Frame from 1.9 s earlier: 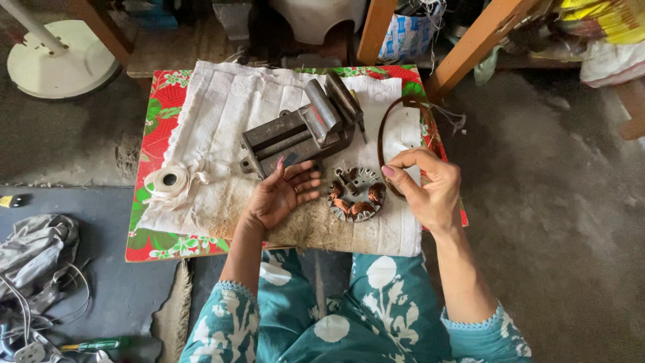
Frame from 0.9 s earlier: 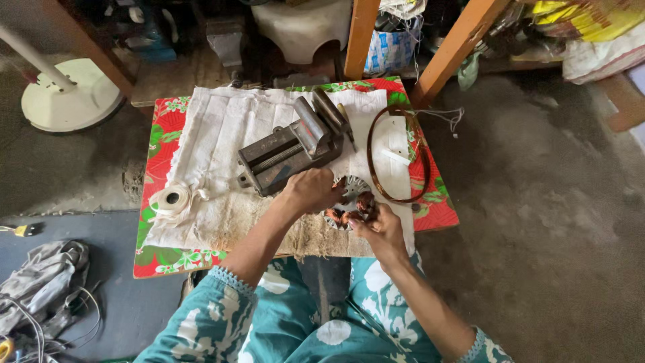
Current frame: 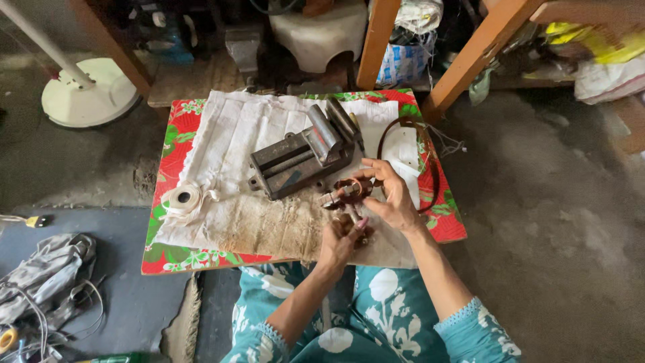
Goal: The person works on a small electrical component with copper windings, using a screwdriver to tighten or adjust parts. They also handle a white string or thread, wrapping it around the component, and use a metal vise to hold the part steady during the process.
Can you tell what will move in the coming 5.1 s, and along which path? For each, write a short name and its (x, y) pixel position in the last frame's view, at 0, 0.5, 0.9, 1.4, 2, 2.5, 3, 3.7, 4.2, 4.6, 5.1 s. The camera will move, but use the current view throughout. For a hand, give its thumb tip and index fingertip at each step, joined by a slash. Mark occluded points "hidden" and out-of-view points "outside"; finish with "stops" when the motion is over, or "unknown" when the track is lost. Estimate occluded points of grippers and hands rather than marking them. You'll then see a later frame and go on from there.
left hand: (363, 221)/(365, 222) (346, 244)/(350, 235) (328, 225)/(324, 191) (319, 222)/(327, 193) (332, 224)/(325, 190) (331, 219)/(322, 189) (330, 219)/(329, 200) (332, 218)/(325, 189) (336, 215)/(331, 193) (330, 220)/(334, 195) (329, 220)/(333, 193)
right hand: (367, 201)/(363, 163) (362, 210)/(360, 183) (365, 215)/(370, 179) (370, 199)/(364, 178) (374, 180)/(358, 158) (384, 177)/(373, 170) (381, 178)/(371, 174) (349, 211)/(359, 196) (346, 206)/(355, 198) (345, 208)/(352, 203) (339, 206)/(348, 194)

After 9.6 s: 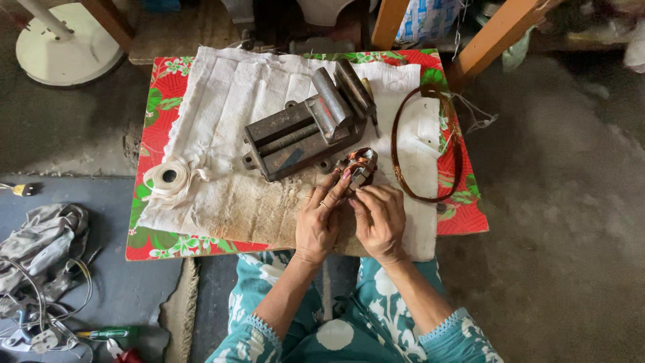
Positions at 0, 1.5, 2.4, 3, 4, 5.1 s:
copper-wound motor stator: (357, 169) (356, 171) (353, 176) (352, 172) (347, 180) (353, 179)
left hand: (334, 207)/(348, 174) (330, 211)/(346, 175) (336, 215)/(348, 179) (342, 214)/(345, 180) (346, 210)/(320, 167) (335, 172)/(333, 165)
right hand: (354, 198)/(360, 189) (355, 199)/(381, 156) (353, 203)/(358, 151) (357, 194)/(356, 150) (352, 199)/(351, 158) (353, 189)/(353, 154)

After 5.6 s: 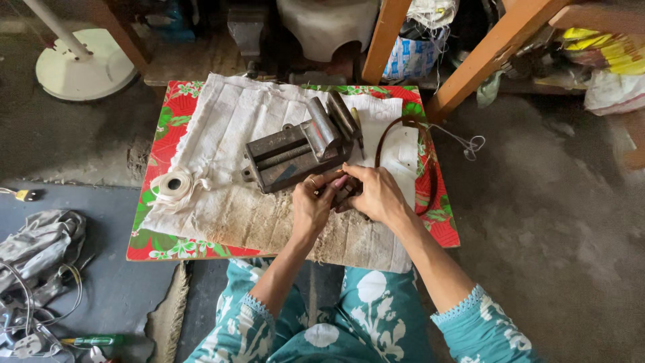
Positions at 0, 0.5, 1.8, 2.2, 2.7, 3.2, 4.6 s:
small white insulation paper strip: (405, 169) (405, 169) (410, 184) (391, 205) (380, 211) (353, 233) (347, 204)
left hand: (340, 180)/(339, 172) (334, 199)/(337, 192) (353, 211)/(336, 179) (360, 211)/(336, 176) (359, 242)/(336, 208) (356, 245)/(356, 225) (343, 216)/(330, 172)
right hand: (345, 203)/(345, 167) (347, 220)/(374, 177) (396, 211)/(395, 202) (394, 231)/(388, 222) (368, 243)/(369, 236) (353, 257)/(352, 252) (350, 207)/(352, 202)

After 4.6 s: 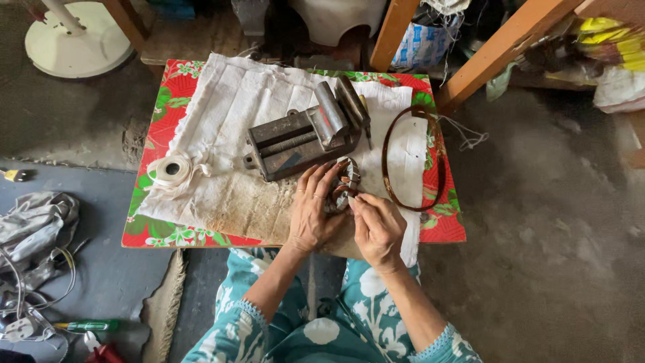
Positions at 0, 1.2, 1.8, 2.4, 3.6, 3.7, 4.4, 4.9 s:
small white insulation paper strip: (352, 200) (353, 178) (351, 174) hidden (380, 196) (382, 195) (394, 189) hidden
left hand: (347, 210)/(335, 165) (353, 207)/(333, 158) (355, 206)/(334, 158) (353, 196)/(332, 152) (354, 195)/(329, 153) (353, 195)/(327, 153) (356, 198)/(327, 155) (344, 189)/(320, 151)
right hand: (355, 203)/(357, 197) (361, 185)/(358, 180) (361, 176)/(361, 175) (381, 179)/(381, 161) (377, 200)/(386, 180) (374, 200)/(374, 196) (377, 207)/(377, 206) (378, 203)/(375, 194)

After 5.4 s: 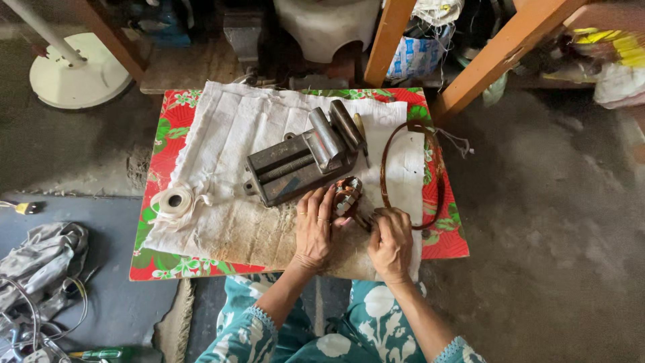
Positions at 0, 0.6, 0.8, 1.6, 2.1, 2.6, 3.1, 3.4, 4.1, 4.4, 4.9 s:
small white insulation paper strip: hidden (378, 207) (361, 192) (345, 212) (343, 208) (345, 218) (350, 221) (346, 210) hidden hidden hidden
left hand: (348, 217)/(331, 184) (347, 217)/(337, 186) (347, 218)/(333, 185) (345, 228)/(333, 195) (343, 227)/(336, 206) stops
right hand: (380, 224)/(376, 218) (379, 210)/(380, 202) (363, 193)/(360, 186) (351, 211)/(350, 206) (350, 217)/(343, 211) (357, 223)/(350, 216) (358, 224)/(354, 218) (353, 212)/(351, 207) (352, 222)/(340, 211) (347, 216)/(341, 211) (355, 218)/(352, 215)

